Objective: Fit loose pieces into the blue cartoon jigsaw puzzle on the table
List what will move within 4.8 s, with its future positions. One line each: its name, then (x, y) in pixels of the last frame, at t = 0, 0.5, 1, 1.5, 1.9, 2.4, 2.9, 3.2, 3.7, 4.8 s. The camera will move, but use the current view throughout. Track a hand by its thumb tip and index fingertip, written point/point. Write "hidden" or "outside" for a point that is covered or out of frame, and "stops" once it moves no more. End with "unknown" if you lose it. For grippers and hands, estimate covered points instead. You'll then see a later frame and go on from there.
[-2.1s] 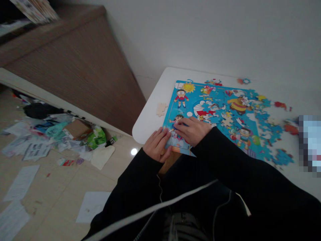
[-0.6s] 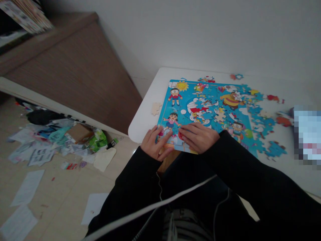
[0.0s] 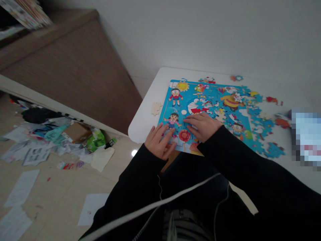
left hand: (175, 143)/(174, 130) (176, 145)/(177, 131) (177, 145)/(177, 130) (177, 146)/(177, 130) (179, 150)/(176, 130) (181, 151)/(177, 130) (181, 151)/(177, 130) (180, 150)/(177, 130) (180, 151)/(177, 130) (180, 151)/(178, 135)
right hand: (187, 125)/(183, 122) (185, 123)/(179, 120) (186, 123)/(179, 117) (188, 101)/(183, 95) (174, 90)/(172, 84) (177, 105)/(173, 98) (184, 126)/(181, 120) (185, 125)/(181, 120) (182, 134)/(181, 128) (183, 136)/(177, 125)

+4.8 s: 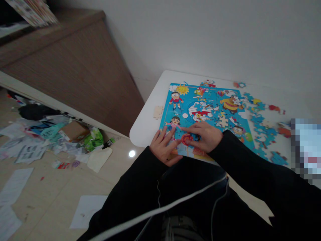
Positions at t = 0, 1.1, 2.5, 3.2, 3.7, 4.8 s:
red and blue puzzle piece: (187, 137) (193, 133) (186, 138) (186, 137) (196, 134) hidden
left hand: (182, 156)/(181, 140) (182, 156)/(176, 145) (182, 156)/(178, 139) (181, 155)/(177, 141) (179, 154)/(176, 141) (179, 147)/(175, 130)
right hand: (186, 141)/(180, 130) (190, 135)/(189, 129) (184, 136)/(181, 132) (184, 136)/(181, 130) (195, 132)/(193, 128) (182, 133)/(178, 123)

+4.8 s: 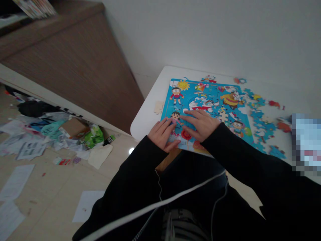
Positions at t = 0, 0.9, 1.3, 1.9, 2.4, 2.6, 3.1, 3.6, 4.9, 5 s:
left hand: (179, 141)/(176, 125) (172, 140)/(172, 130) (171, 139)/(172, 129) (176, 95)/(177, 87) (178, 82)/(176, 80) (177, 82)/(176, 80) (178, 81)/(177, 79) (172, 128)/(173, 123) (172, 135)/(174, 128) (172, 134)/(175, 128)
right hand: (183, 127)/(179, 118) (177, 127)/(173, 116) (176, 127)/(171, 117) (177, 128)/(171, 117) (177, 128)/(171, 117) (176, 127)/(170, 117) (176, 127)/(171, 116) (177, 127)/(171, 117) (197, 131)/(194, 122) (198, 132)/(195, 123)

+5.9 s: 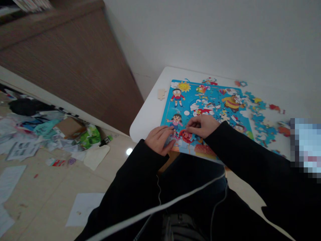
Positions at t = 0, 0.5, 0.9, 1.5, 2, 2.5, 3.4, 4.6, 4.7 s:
red and blue puzzle piece: (187, 133) (185, 131) (184, 132) (200, 133) (187, 135) stops
right hand: (186, 129)/(188, 131) (187, 125)/(188, 127) (185, 127)/(186, 129) (200, 130)/(200, 132) (187, 132)/(190, 133) (185, 138)/(183, 130) stops

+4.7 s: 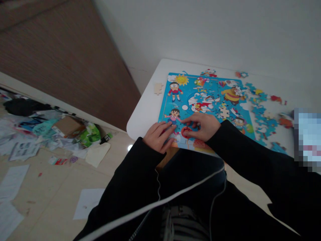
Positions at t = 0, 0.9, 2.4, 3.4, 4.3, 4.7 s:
red and blue puzzle piece: (185, 129) (185, 129) (185, 129) (187, 129) (201, 127) (188, 127)
right hand: (184, 133)/(181, 124) (184, 132)/(181, 125) (185, 128)/(179, 118) (193, 130)/(189, 121) (201, 128)/(198, 125) (186, 125)/(183, 126)

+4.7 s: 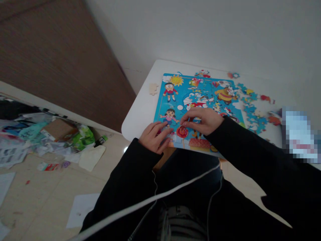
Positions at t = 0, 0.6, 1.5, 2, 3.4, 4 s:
red and blue puzzle piece: (183, 127) (177, 131) stops
right hand: (181, 124)/(179, 126) (177, 137)/(177, 127) (183, 129)/(174, 132) (177, 134)/(175, 127) (177, 133)/(176, 126) (178, 133)/(178, 126)

